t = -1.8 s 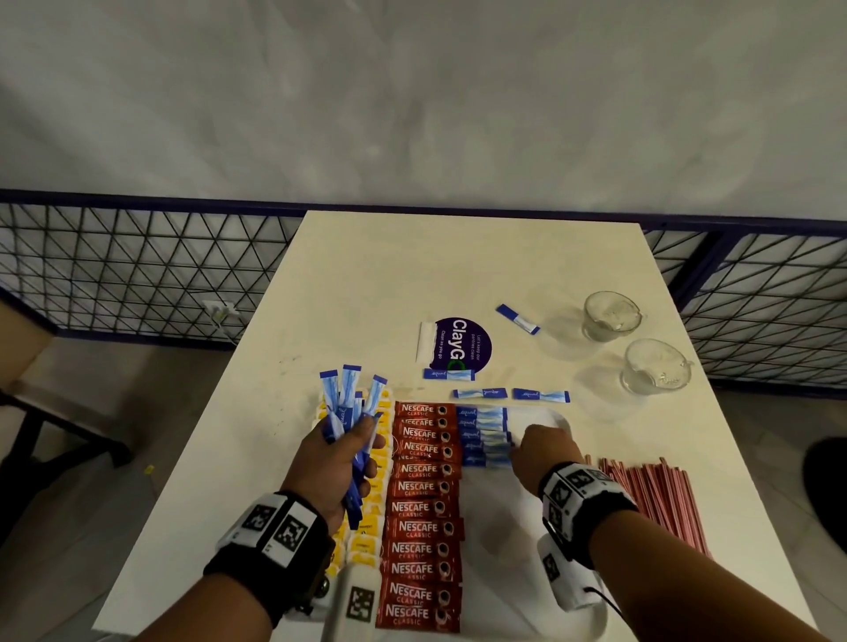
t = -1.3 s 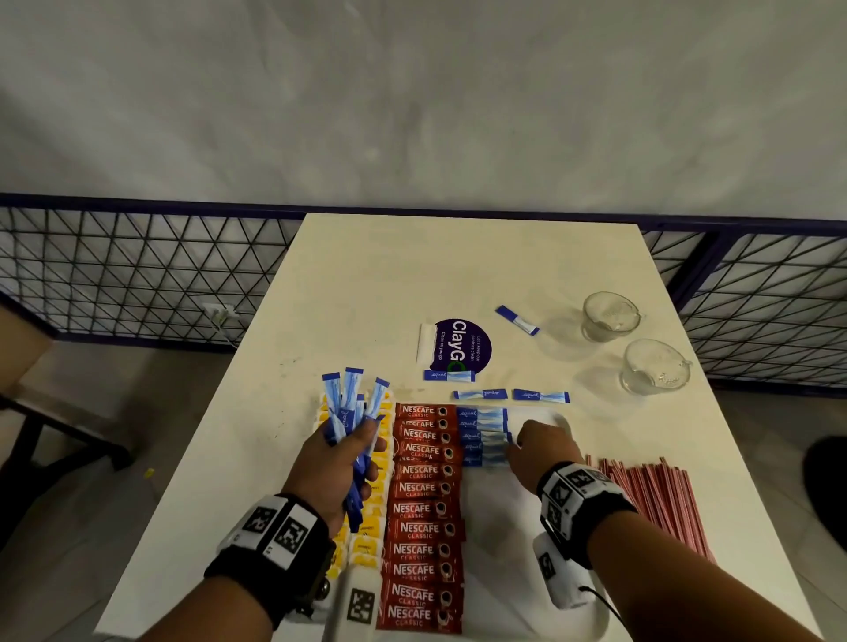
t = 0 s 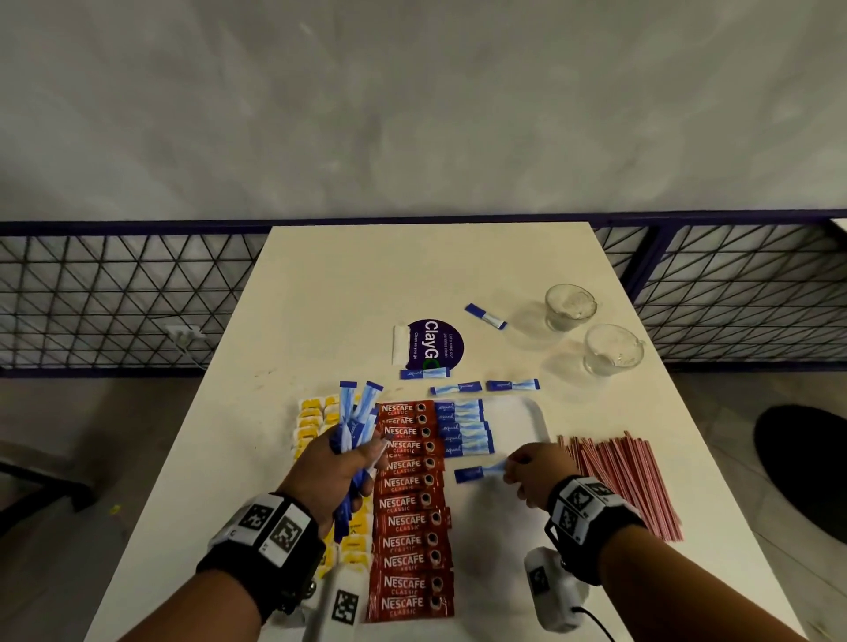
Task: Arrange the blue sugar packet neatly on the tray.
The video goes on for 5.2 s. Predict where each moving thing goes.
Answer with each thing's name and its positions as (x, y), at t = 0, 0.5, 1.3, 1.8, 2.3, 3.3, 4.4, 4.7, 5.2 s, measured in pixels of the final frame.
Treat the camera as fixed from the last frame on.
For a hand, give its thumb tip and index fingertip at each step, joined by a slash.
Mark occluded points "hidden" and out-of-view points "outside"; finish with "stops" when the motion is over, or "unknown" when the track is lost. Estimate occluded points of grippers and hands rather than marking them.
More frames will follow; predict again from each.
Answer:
bunch of blue sugar packets: (352, 437) (340, 439) (342, 438) (373, 436) (331, 432) (338, 467) (377, 459) (367, 464) (351, 476)
blue sugar packet: (482, 471) (468, 461) (468, 461) hidden hidden (468, 468) stops
blue sugar packet: hidden hidden hidden hidden (387, 450) (468, 473) stops
blue sugar packet: hidden hidden hidden hidden hidden hidden (441, 440) (487, 496) (469, 489)
left hand: (380, 436)/(381, 430) (368, 433)/(368, 429) (369, 433)/(370, 430) (404, 446)/(401, 435) (353, 450)/(352, 434) (366, 484)/(359, 466) (399, 484)/(393, 463) (391, 489)/(385, 474) (374, 499)/(368, 484)
right hand: (509, 471)/(505, 480) (487, 454)/(496, 467) (483, 455)/(499, 471) (403, 428)/(412, 448) (409, 440)/(411, 443) (484, 468)/(496, 477) (467, 423)/(468, 436) (513, 486)/(511, 498) (484, 480)/(497, 489)

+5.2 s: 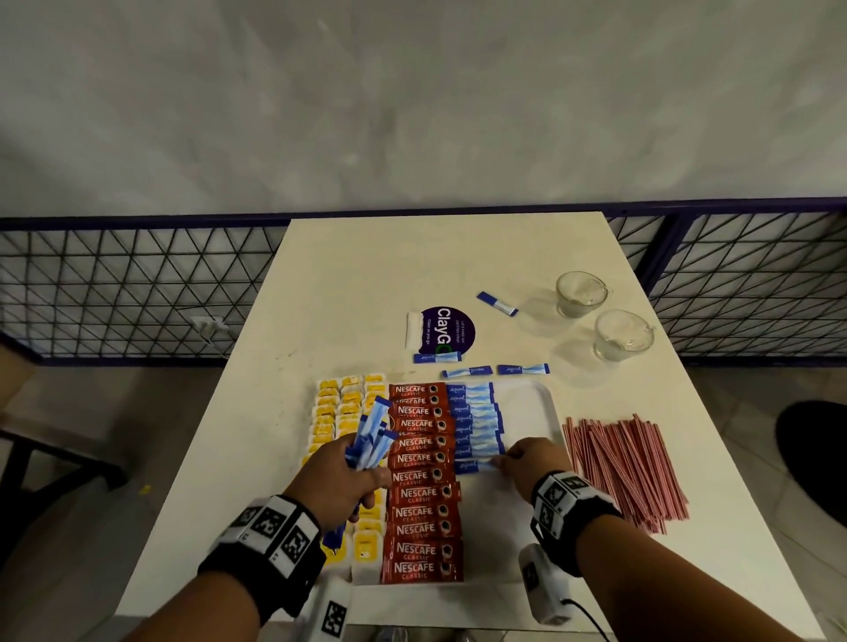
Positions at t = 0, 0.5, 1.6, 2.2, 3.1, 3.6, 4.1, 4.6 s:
bunch of blue sugar packets: (367, 446) (360, 440) (386, 441) (397, 408) (390, 423) (368, 427) (376, 434) (383, 418)
blue sugar packet: hidden hidden hidden (452, 409) (491, 483) (479, 475) stops
left hand: (387, 468)/(382, 454) (379, 460)/(376, 444) (403, 466)/(402, 447) (421, 413)/(409, 411) (412, 431)/(398, 411) (389, 439)/(374, 419) (398, 446)/(392, 433) (407, 426)/(407, 420)
right hand: (493, 457)/(506, 466) (466, 445)/(461, 434) (409, 407)/(408, 389) (470, 402)/(474, 410) (516, 477)/(519, 484) (497, 463)/(512, 477) (489, 431)/(516, 459) (435, 405)/(446, 414)

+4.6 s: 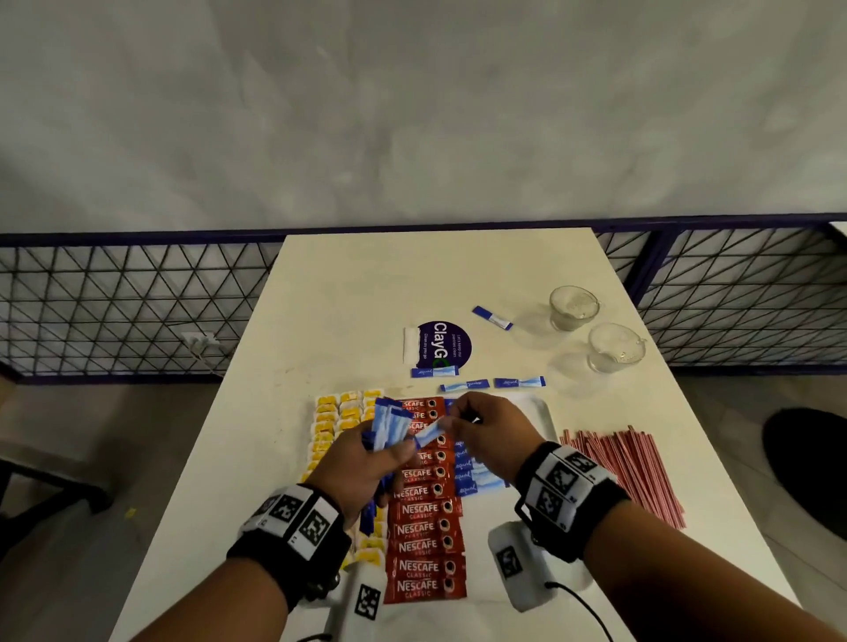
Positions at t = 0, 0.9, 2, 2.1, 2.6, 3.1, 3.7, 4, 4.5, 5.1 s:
bunch of blue sugar packets: (385, 434) (371, 449) (345, 478) (344, 478) (333, 476) (402, 466) (410, 454) (388, 471) (359, 490) (365, 484)
blue sugar packet: (426, 436) (492, 487) (483, 502) (478, 503) (472, 504) (483, 504) stops
blue sugar packet: hidden hidden hidden hidden hidden hidden (472, 470) (509, 521) (485, 521) (485, 520)
left hand: (409, 442)/(410, 436) (394, 451)/(392, 457) (371, 482)/(368, 487) (368, 483)/(365, 488) (358, 482)/(357, 485) (428, 487)/(419, 478) (437, 465)/(430, 462) (413, 479)/(406, 482) (384, 499)/(379, 498) (389, 495)/(386, 495)
right hand: (438, 421)/(448, 429) (522, 479)/(520, 488) (493, 474)/(510, 474) (481, 475)/(478, 462) (466, 476)/(459, 463) (419, 457)/(428, 449) (487, 451)/(490, 464) (532, 500)/(532, 511) (499, 510)/(511, 515) (497, 495)/(522, 519)

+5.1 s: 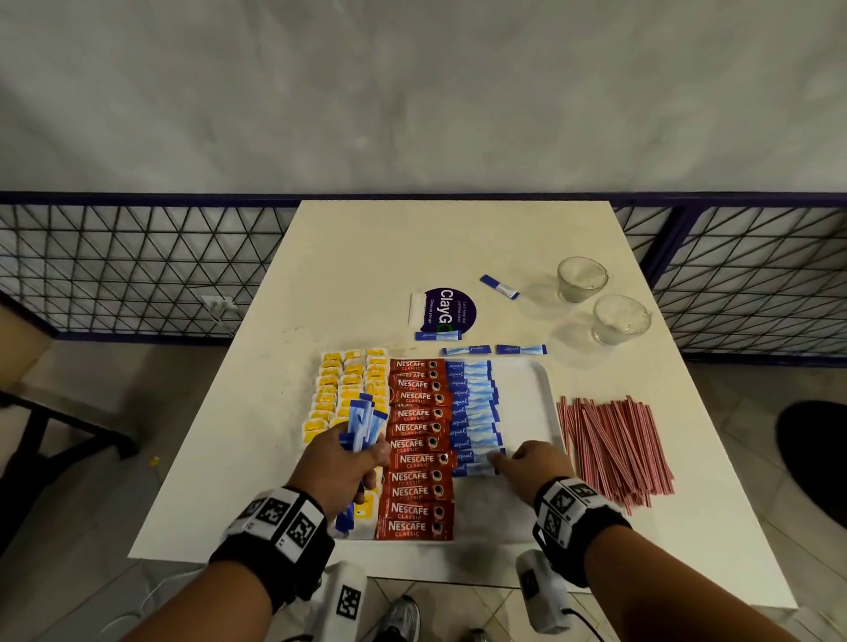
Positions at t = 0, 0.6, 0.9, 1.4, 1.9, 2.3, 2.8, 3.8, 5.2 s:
bunch of blue sugar packets: (361, 429) (420, 434) (414, 419) (408, 446) (390, 451) (390, 448) (431, 420) (369, 445) (378, 435)
blue sugar packet: hidden (447, 423) (450, 469) (463, 514) (449, 502) (447, 480) (478, 434) (479, 481) (468, 477)
left hand: (384, 440)/(381, 440) (440, 447)/(432, 445) (432, 421)/(433, 428) (421, 453)/(409, 443) (403, 458)/(398, 457) (404, 458)/(397, 453) (451, 439)/(436, 413) (387, 460)/(379, 446) (394, 451)/(385, 433)
right hand: (489, 451)/(512, 474) (463, 395)/(463, 408) (480, 405)/(477, 416) (470, 511)/(479, 487) (462, 511)/(467, 507) (456, 498)/(461, 501) (491, 432)/(494, 438) (492, 473)/(502, 492) (464, 477)/(460, 460)

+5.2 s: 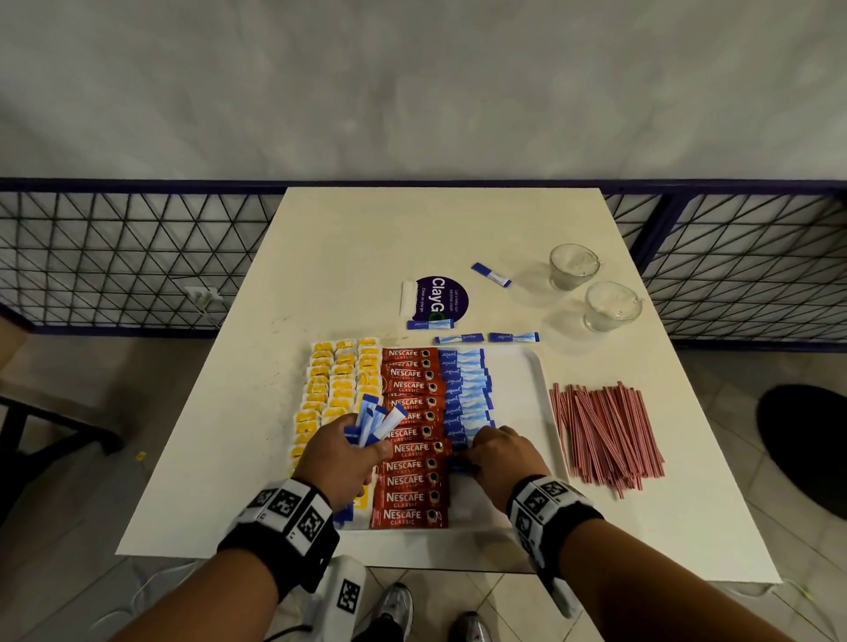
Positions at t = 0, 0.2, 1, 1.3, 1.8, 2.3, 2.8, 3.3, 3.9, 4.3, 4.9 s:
bunch of blue sugar packets: (372, 425) (372, 425) (418, 415) (423, 407) (389, 426) (366, 433) (399, 441) (400, 434) (393, 444) (382, 456) (369, 459)
blue sugar packet: (462, 465) (463, 467) (480, 471) (480, 471) hidden hidden hidden hidden hidden hidden hidden
blue sugar packet: hidden hidden (464, 424) (482, 418) (483, 479) (474, 479) (480, 487) (480, 487) (480, 487) (480, 487) hidden
blue sugar packet: hidden hidden hidden hidden hidden hidden hidden (457, 423) (496, 487) (477, 505) (475, 491)
left hand: (388, 440)/(379, 423) (388, 438)/(379, 422) (436, 426)/(436, 424) (444, 417)/(445, 416) (409, 436)/(406, 430) (387, 444)/(385, 438) (416, 455)/(415, 453) (428, 430)/(430, 446) (408, 441)/(411, 456) (395, 454)/(397, 471) (381, 457)/(385, 467)
right hand: (459, 465)/(454, 448) (475, 438)/(472, 423) (492, 413)/(490, 425) (506, 415)/(504, 414) (507, 481)/(509, 485) (499, 484)/(516, 491) (447, 418)/(454, 428) (480, 403)/(482, 418) (525, 474)/(522, 481) (499, 489)/(505, 489) (492, 478)/(506, 478)

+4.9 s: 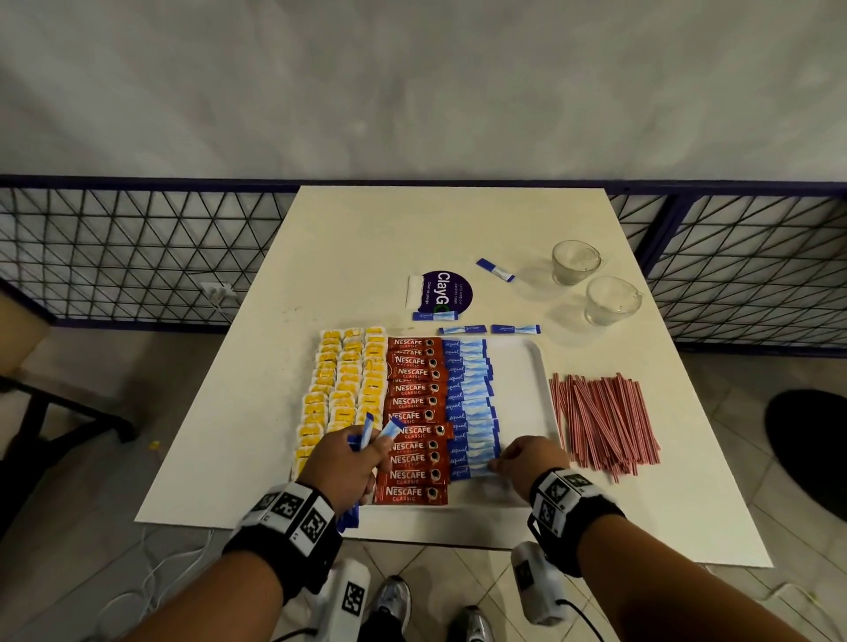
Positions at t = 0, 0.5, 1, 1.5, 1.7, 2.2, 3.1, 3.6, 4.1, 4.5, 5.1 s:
bunch of blue sugar packets: (373, 436) (381, 431) (406, 413) (414, 431) (342, 437) (305, 437) (305, 434) (313, 433) (322, 432) (408, 432) (399, 486)
blue sugar packet: hidden hidden (458, 419) (478, 446) (487, 483) (472, 486) (469, 486) (474, 480) (472, 478) (475, 484) (475, 484)
blue sugar packet: hidden hidden hidden hidden hidden hidden hidden hidden hidden (418, 427) (456, 418)
left hand: (385, 433)/(388, 444) (395, 430)/(393, 439) (432, 417)/(434, 424) (434, 430)/(432, 441) (358, 432)/(351, 456) (322, 436)/(313, 454) (324, 431)/(319, 445) (333, 429)/(326, 436) (345, 429)/(341, 440) (435, 444)/(426, 442) (449, 420)/(453, 425)
right hand: (491, 461)/(505, 461) (487, 440)/(511, 456) (474, 406)/(480, 421) (502, 440)/(508, 449) (515, 477)/(520, 479) (487, 474)/(508, 469) (469, 477)/(466, 452) (468, 480)/(460, 464) (467, 472)/(461, 471) (424, 416)/(424, 426) (486, 418)/(490, 424)

